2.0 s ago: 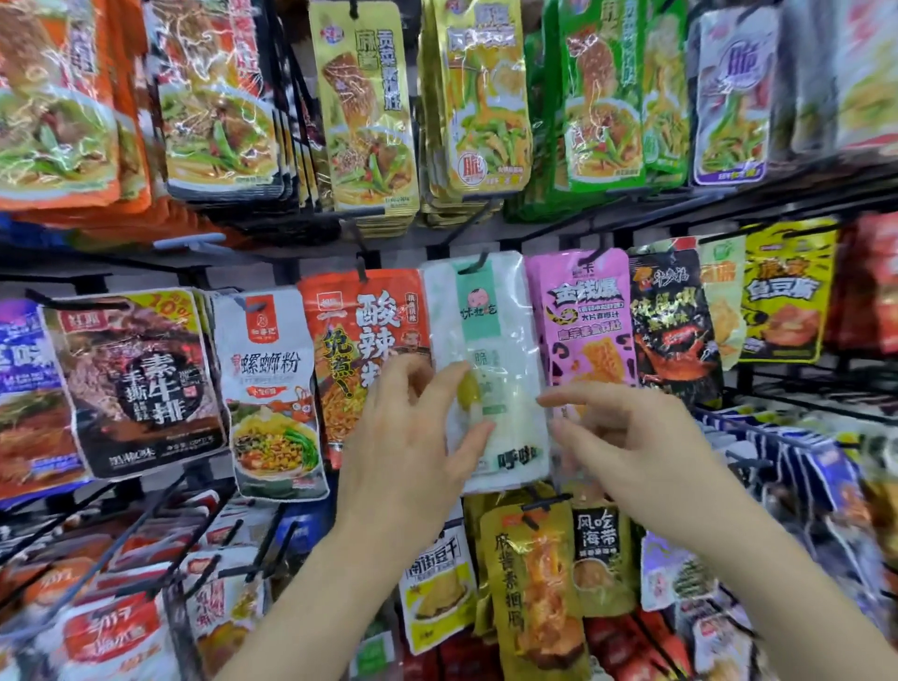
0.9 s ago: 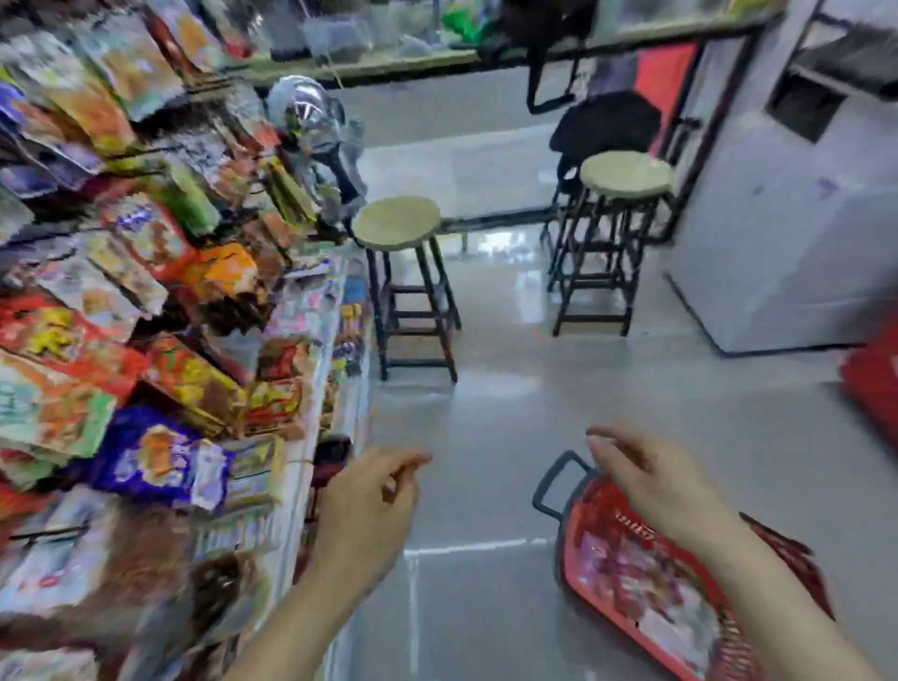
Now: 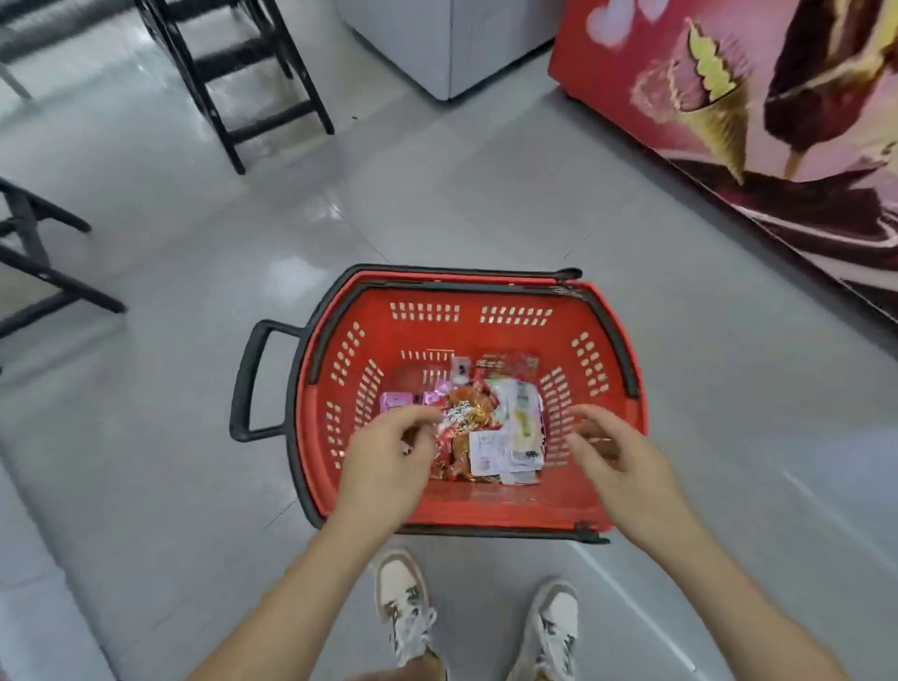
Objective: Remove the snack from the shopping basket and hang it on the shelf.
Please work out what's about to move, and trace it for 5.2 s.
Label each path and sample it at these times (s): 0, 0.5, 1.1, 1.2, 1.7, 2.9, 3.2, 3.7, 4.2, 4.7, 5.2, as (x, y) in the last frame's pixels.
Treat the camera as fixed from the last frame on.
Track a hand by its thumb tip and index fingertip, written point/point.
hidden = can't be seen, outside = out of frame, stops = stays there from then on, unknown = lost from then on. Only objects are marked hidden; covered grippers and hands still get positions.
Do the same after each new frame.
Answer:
white and green snack packet: hidden hidden (488, 393) (498, 362) (493, 363) hidden hidden hidden hidden hidden hidden
left hand: (427, 430)/(448, 419) (492, 405)/(484, 389) (475, 379)/(476, 380) (478, 373)/(477, 375) (474, 364)/(478, 362) unknown
right hand: (571, 446)/(565, 415) (515, 390)/(510, 367) (515, 404)/(512, 345) (508, 394)/(518, 332) (510, 373)/(519, 356) unknown

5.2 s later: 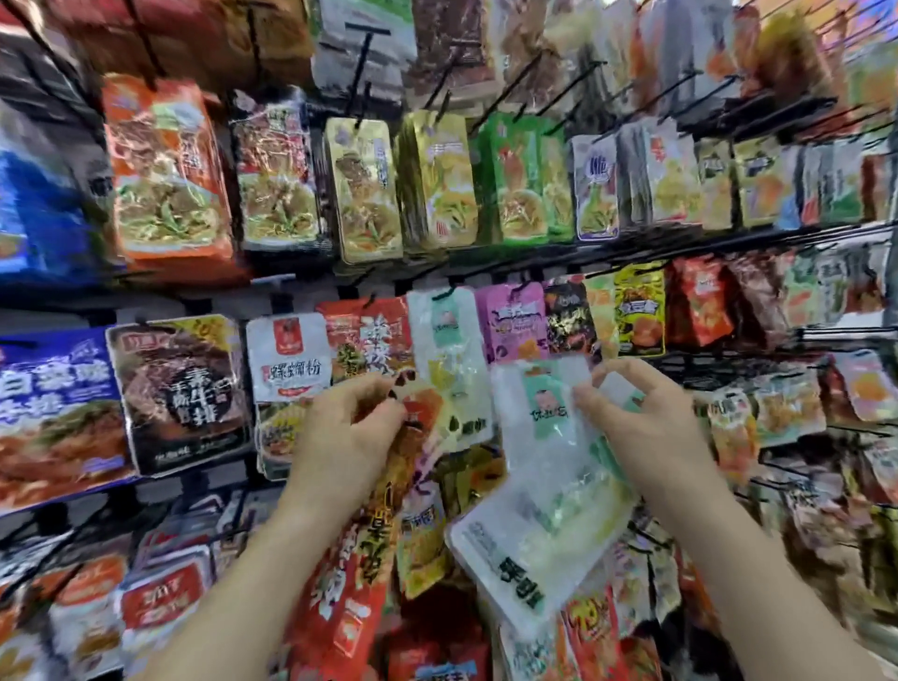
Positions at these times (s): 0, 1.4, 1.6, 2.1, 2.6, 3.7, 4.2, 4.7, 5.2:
red noodle snack packet: (362, 548) (401, 453) (417, 450) (410, 461) (485, 494) (424, 458) (408, 462) (459, 433) (464, 437)
pink snack packet: (428, 421) (445, 393) (447, 391) (442, 403) (516, 450) (457, 409) (421, 424) (466, 356) (457, 354)
white and green snack packet: (544, 428) (495, 338) (490, 340) (487, 331) (487, 331) hidden hidden hidden hidden
white and green snack packet: (547, 534) (518, 429) (515, 436) (506, 424) (522, 420) (460, 375) (449, 363) (461, 387) (461, 387)
left hand: (395, 404)/(418, 416) (443, 337)/(447, 291) (436, 343)/(439, 292) (433, 346)/(430, 299) (523, 385)/(507, 424) (448, 353)/(434, 287) (446, 374)/(427, 295) (434, 306)/(430, 327) (429, 379)/(412, 360)
right hand: (575, 379)/(587, 396) (474, 342)/(463, 292) (476, 345)/(468, 297) (482, 330)/(482, 325) (534, 294)/(523, 316) (466, 326)/(464, 288) (477, 405)/(470, 349) (458, 407)/(463, 369) (466, 413)/(457, 374)

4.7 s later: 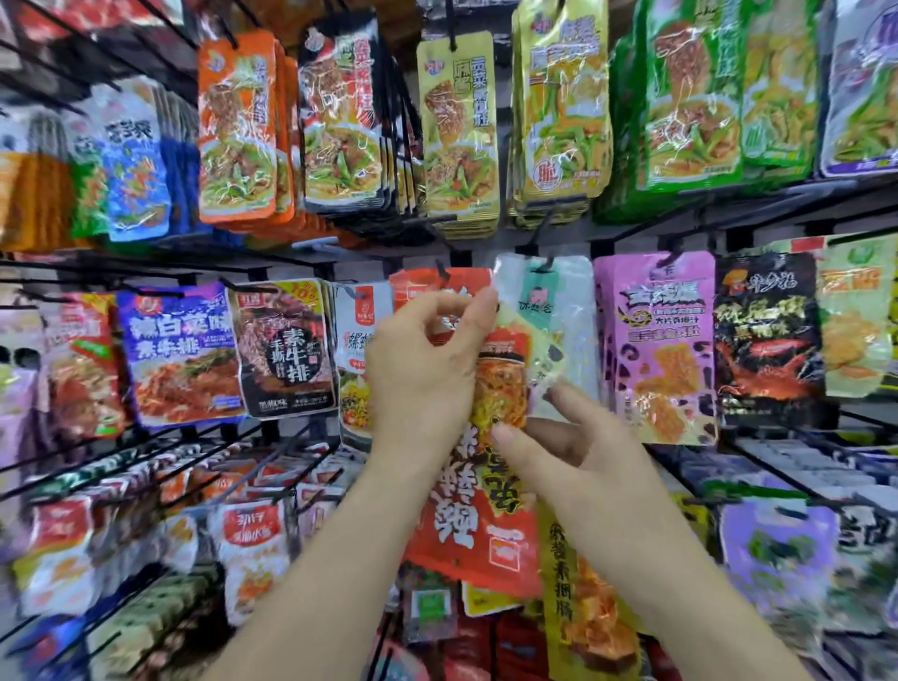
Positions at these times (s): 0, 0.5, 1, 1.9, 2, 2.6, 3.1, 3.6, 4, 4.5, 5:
red noodle snack packet: (477, 470) (492, 475) (531, 396) (449, 368) (451, 363) (461, 372) (447, 359) (452, 354) (438, 352) stops
pink snack packet: (533, 358) (518, 353) (404, 614) (383, 399) (384, 394) (389, 395) (377, 425) (381, 427) (389, 417) (435, 383) (396, 463)
left hand: (491, 284)/(488, 312) (471, 383)/(454, 354) (485, 488)/(443, 538) (384, 284)/(375, 259) (384, 283)/(369, 230) (401, 293)/(409, 260) (427, 344)/(415, 256) (426, 340)/(414, 260) (408, 323)/(417, 314) (371, 432)/(374, 415) (336, 394)/(354, 391)
right hand: (483, 434)/(504, 379) (496, 444)/(504, 383) (586, 347)/(579, 348) (459, 266)/(455, 275) (455, 260)/(454, 275) (465, 264)/(467, 286) (479, 332)/(476, 356) (484, 354)/(491, 350) (459, 334)/(468, 343) (468, 391)/(494, 383) (472, 423)/(504, 370)

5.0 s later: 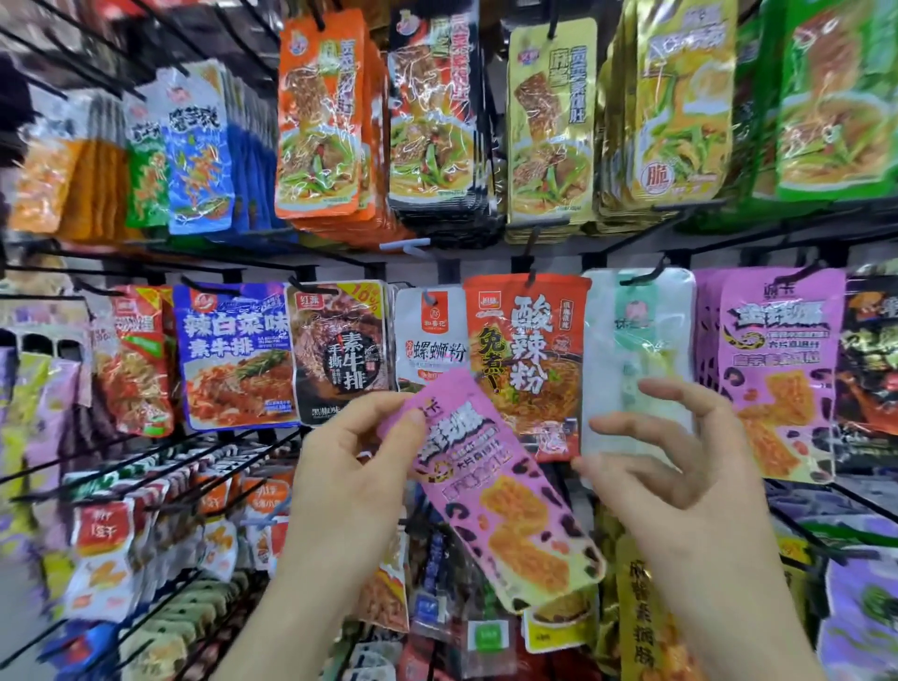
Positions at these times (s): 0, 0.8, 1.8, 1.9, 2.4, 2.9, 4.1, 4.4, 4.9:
pink snack packet: (494, 491) (668, 434) (819, 381) (812, 375) (767, 369) (762, 370) hidden hidden hidden
left hand: (423, 410)/(446, 408) (651, 379)/(672, 292) (785, 347)/(760, 256) (774, 377)/(752, 267) (715, 391)/(734, 303) (717, 384)/(718, 304) unknown
right hand: (580, 450)/(630, 395) (674, 393)/(699, 329) (785, 366)/(822, 268) (777, 382)/(829, 270) (745, 405)/(817, 310) (756, 374)/(803, 299) unknown

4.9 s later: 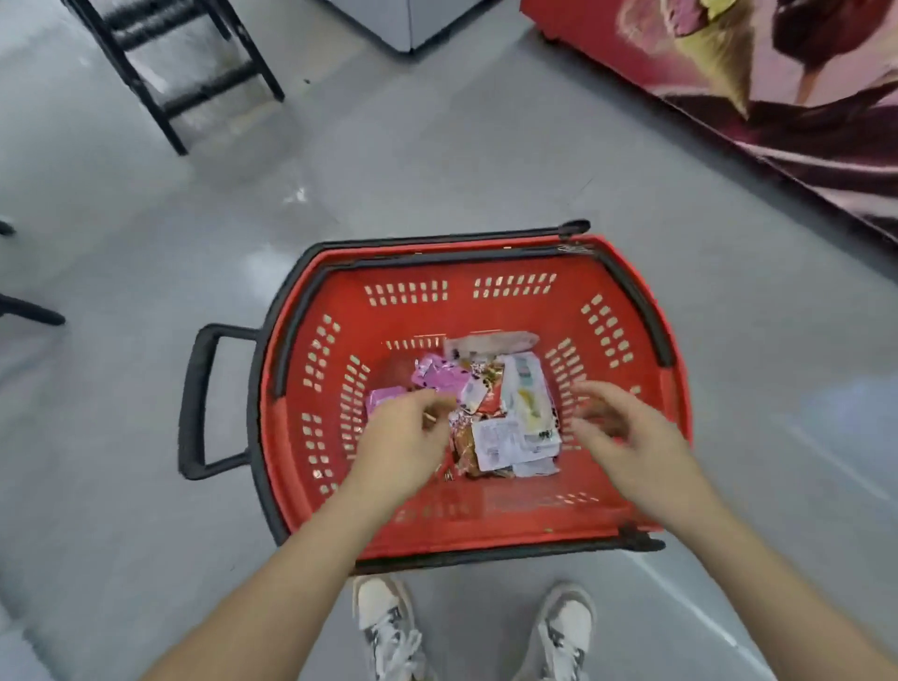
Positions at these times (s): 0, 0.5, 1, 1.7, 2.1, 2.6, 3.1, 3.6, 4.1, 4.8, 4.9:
red noodle snack packet: hidden hidden hidden hidden (460, 401) (439, 373) (404, 333) hidden hidden hidden hidden
white and green snack packet: (529, 400) (529, 400) (544, 383) (567, 390) (562, 381) (556, 356) (574, 306) hidden hidden hidden hidden
left hand: (441, 420)/(458, 405) (518, 392)/(499, 356) (511, 379)/(524, 379) (456, 434)/(489, 399) (435, 377)/(436, 383) (432, 353)/(414, 346) (359, 318)/(391, 279) unknown
right hand: (577, 431)/(568, 396) (534, 380)/(534, 344) (525, 387)/(541, 317) (557, 384)/(560, 338) (553, 378)/(552, 340) (551, 351)/(544, 313) (572, 303)/(592, 269) unknown

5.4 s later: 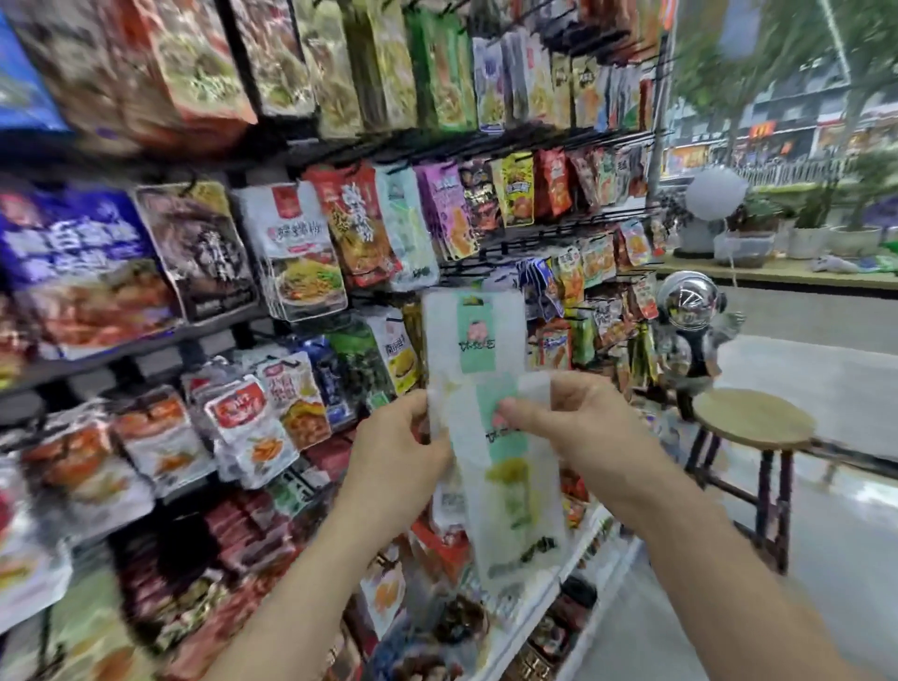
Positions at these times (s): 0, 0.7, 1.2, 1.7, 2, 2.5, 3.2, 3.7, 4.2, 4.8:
red noodle snack packet: (438, 548) (387, 396) (424, 310) (413, 306) (392, 299) (432, 261) (427, 273) (410, 296) (411, 290) (414, 251)
white and green snack packet: (509, 484) (499, 352) (473, 331) (472, 294) (455, 220) (438, 213) (416, 227) (430, 180) stops
white and green snack packet: (473, 365) (464, 280) (428, 263) (428, 281) (417, 283) (431, 259) (428, 265) (432, 277) (443, 274) (441, 208)
white and green snack packet: (641, 472) (421, 360) hidden hidden hidden hidden (460, 273) (441, 271) (422, 269) (435, 242)
left hand: (473, 420)/(480, 413) (398, 324)/(397, 331) (402, 244)/(420, 262) (407, 243)/(403, 249) (389, 249)/(392, 252) (401, 229)/(415, 227) (397, 232)/(415, 230) (404, 230)/(393, 241) (407, 227)/(393, 238) (426, 212)/(418, 219)
right hand: (508, 408)/(499, 403) (472, 294)/(470, 282) (433, 285)/(437, 272) (439, 240)/(442, 240) (438, 163)/(444, 157) (421, 160)/(429, 143) (409, 177)/(402, 156) (419, 266)/(415, 250) (436, 260)/(432, 248) (434, 160)/(442, 149)

